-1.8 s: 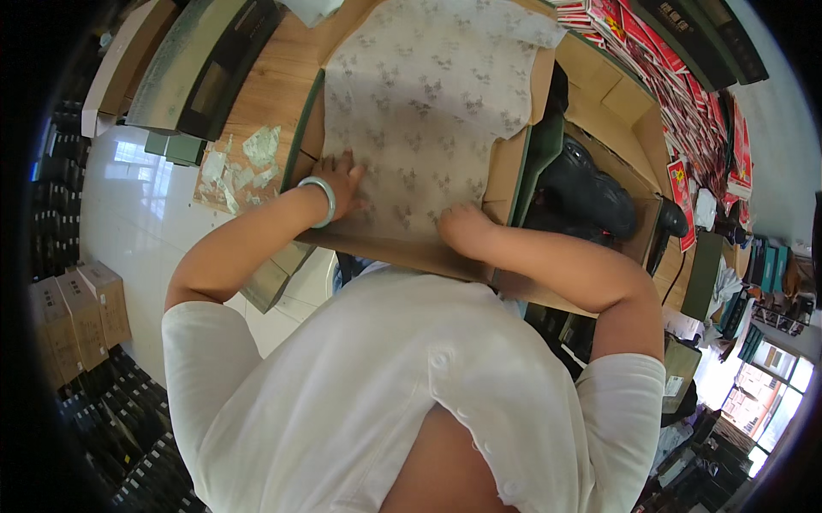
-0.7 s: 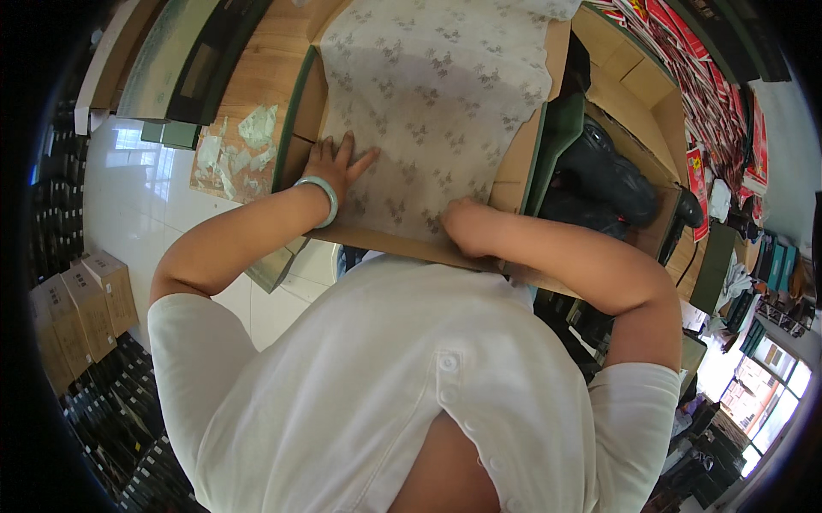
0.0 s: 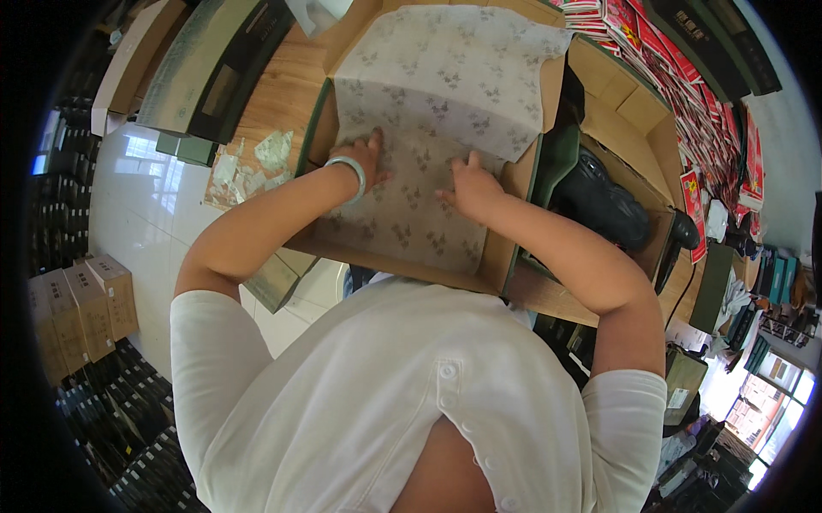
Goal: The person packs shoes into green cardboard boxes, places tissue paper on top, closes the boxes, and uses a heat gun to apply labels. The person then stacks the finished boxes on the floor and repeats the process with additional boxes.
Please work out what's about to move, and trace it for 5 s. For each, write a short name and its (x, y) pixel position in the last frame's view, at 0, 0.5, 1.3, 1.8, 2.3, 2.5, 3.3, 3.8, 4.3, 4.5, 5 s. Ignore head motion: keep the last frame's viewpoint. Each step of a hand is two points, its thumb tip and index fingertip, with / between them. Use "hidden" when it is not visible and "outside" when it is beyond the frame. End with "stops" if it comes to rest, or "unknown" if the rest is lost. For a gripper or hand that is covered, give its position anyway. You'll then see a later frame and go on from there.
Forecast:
patterned tissue paper: (430, 128) (428, 127) (451, 83) stops
black shoe: hidden hidden (567, 250) (644, 240) (665, 229) (646, 188) (409, 199) (414, 220) stops
brown paper tag: hidden hidden hidden hidden hidden hidden (491, 138) (477, 160) (479, 169) (473, 167) (409, 144)
left hand: (386, 177)/(375, 128) (382, 151)/(372, 113) (346, 179)/(348, 154) (344, 181)/(344, 155) (343, 179)/(341, 155) (347, 180)/(345, 153) (294, 196)/(262, 158) (286, 217)/(270, 167) (446, 165)/(449, 125) (457, 176)/(455, 146) (402, 163)/(401, 157)
right hand: (441, 199)/(456, 164) (455, 178)/(461, 151) (554, 277)/(579, 227) (636, 258)/(648, 238) (684, 237)/(671, 205) (676, 191)/(654, 158) (412, 226)/(431, 167) (381, 256)/(405, 199) (389, 237)/(402, 194) (439, 240)/(448, 206) (430, 170)/(447, 125)

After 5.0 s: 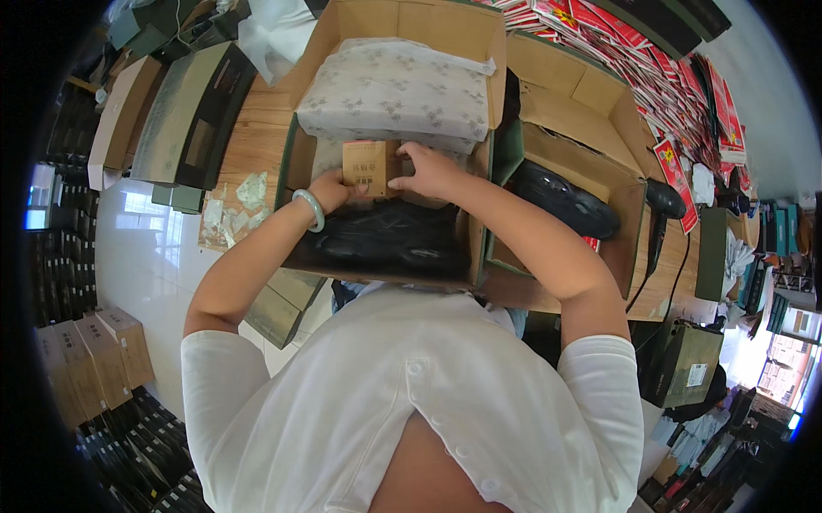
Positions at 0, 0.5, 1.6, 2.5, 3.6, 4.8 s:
black shoe: (565, 201) (565, 201) (546, 197) (358, 154) (395, 173) (395, 173)
red printed packet: (590, 242) (590, 242) (590, 242) (590, 242) (543, 226) (341, 114)
left hand: (367, 186)/(367, 181) (355, 185)/(337, 172) (370, 195)/(376, 157) (354, 232)/(359, 204) (333, 189)/(318, 158) (318, 175)/(295, 157)
right hand: (391, 189)/(403, 145) (392, 166)/(413, 148) (572, 233)/(587, 185) (406, 180)/(398, 128) (540, 260)/(546, 196) (405, 116)/(404, 112)

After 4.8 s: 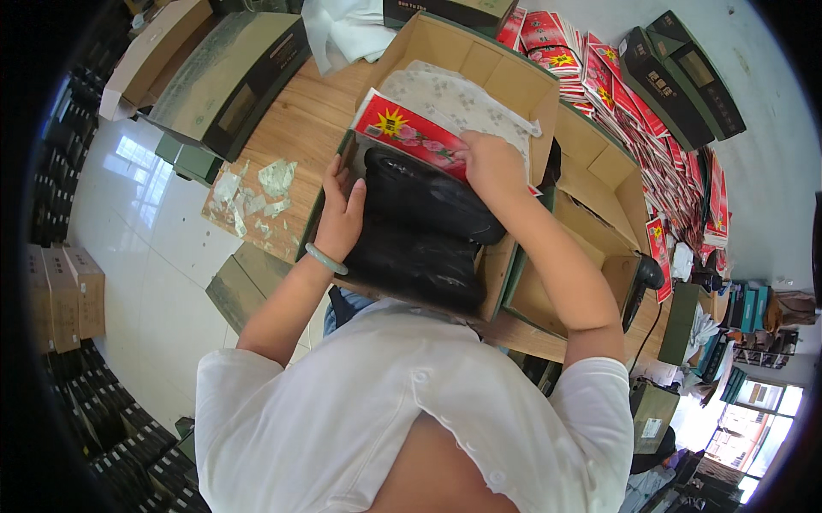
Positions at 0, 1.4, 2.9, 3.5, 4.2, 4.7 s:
patterned tissue paper: (450, 105) (408, 219) (412, 221) (412, 221) hidden hidden
green shoe box: (430, 173) (438, 175) (435, 189) (434, 175) (429, 238) (425, 225)
left hand: (359, 183)/(337, 157) (322, 163)/(315, 128) (361, 302)/(342, 283) (308, 228)/(298, 207) (230, 201)/(268, 197) (301, 235)/(300, 213)
right hand: (462, 153)/(460, 149) (469, 306)/(469, 298) (424, 309)/(436, 317) (528, 144)/(518, 156) (526, 242)/(506, 229) (486, 258)/(499, 246)

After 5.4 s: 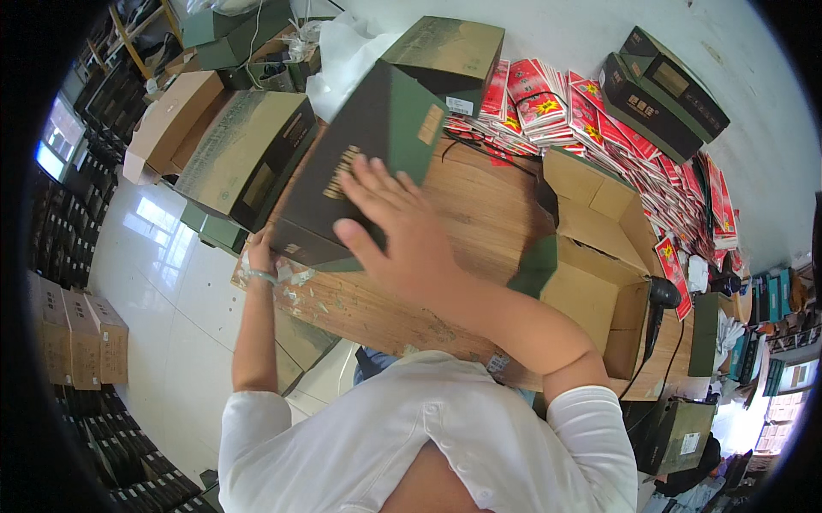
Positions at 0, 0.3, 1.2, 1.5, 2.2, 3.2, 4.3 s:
green shoe box: (360, 167) (299, 145) (334, 157) stops
worn green shoe box with white labels: (593, 269) (593, 269) (560, 290) (548, 275) (531, 306) (504, 221) (528, 139)
black hair dryer: (663, 296) (663, 296) (663, 296) (663, 296) (663, 296) (663, 296) (637, 297)
left hand: (271, 224)/(277, 224) (320, 248)/(252, 237) (474, 298)/(478, 267) (441, 267)/(446, 239) (425, 290)/(419, 266) (387, 255)/(371, 206) (468, 82)/(463, 74)
right hand: (346, 227)/(361, 173) (250, 195)/(255, 149) (623, 260)/(615, 267) (612, 257)/(607, 251) (621, 334)/(597, 317) (539, 320)/(532, 267) (630, 318)/(622, 322)

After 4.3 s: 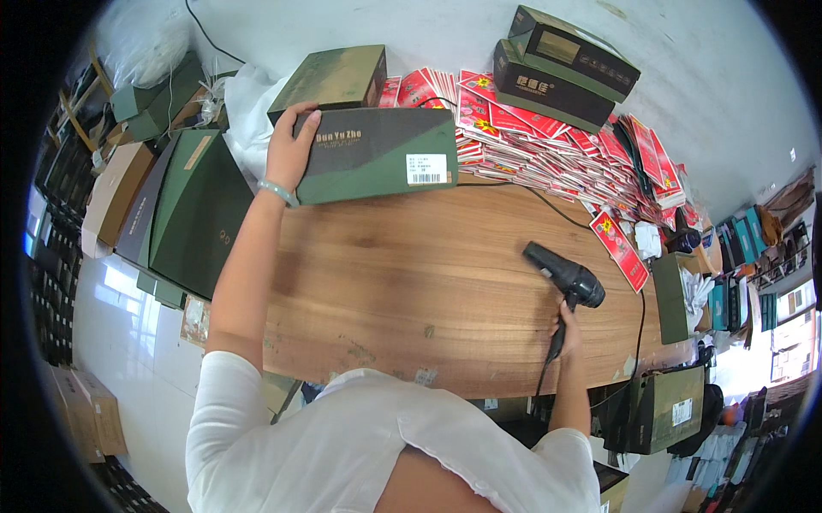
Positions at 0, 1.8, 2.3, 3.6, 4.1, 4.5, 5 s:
worn green shoe box with white labels: (375, 154) (382, 188) (380, 187) stops
black hair dryer: (570, 278) (507, 269) (519, 267) (500, 243) (496, 252) (510, 274) (511, 269)
left hand: (316, 116)/(315, 109) (312, 155)/(313, 155) stops
right hand: (567, 302)/(560, 308) (477, 327)/(498, 307) (484, 322)/(506, 301) (472, 301)/(495, 276) (461, 306)/(488, 281) (476, 325)/(494, 309) (476, 324)/(501, 303)

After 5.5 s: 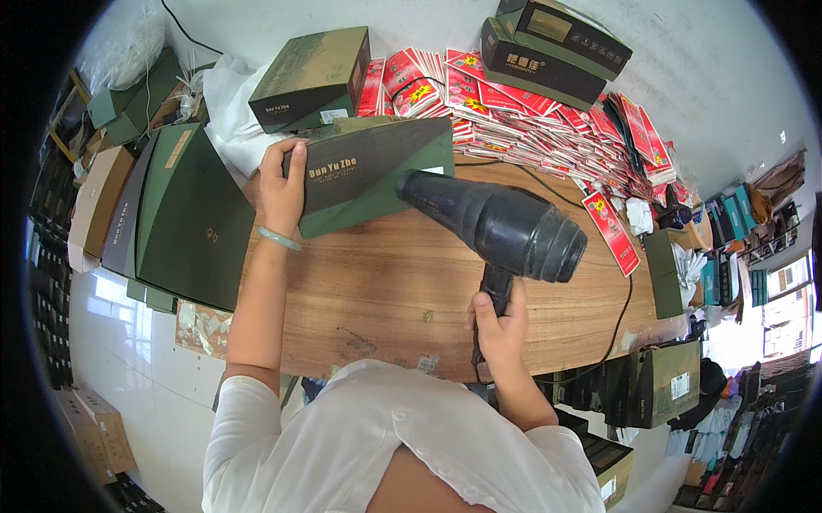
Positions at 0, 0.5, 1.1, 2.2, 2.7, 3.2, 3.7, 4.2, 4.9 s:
worn green shoe box with white labels: (372, 173) (373, 173) (373, 174) (371, 174) (368, 174) (367, 173) (364, 172) (366, 170) (354, 183)
black hair dryer: (506, 228) (510, 225) (495, 229) (493, 254) (531, 222) (483, 229) (512, 231) (551, 229) (595, 270)
left hand: (301, 146)/(303, 146) (302, 148)/(302, 147) (301, 147)/(301, 146) (298, 147)/(299, 145) (296, 147)/(297, 146) (295, 144)/(296, 142) (291, 143)/(293, 142) (290, 145)/(292, 135) (315, 175)/(304, 169)
right hand: (476, 292)/(501, 268) (472, 285)/(498, 263) (460, 293)/(479, 268) (475, 309)/(498, 284) (495, 281)/(511, 264) (461, 292)/(482, 267) (478, 294)/(497, 277) (512, 281)/(525, 273) (589, 284)/(603, 292)

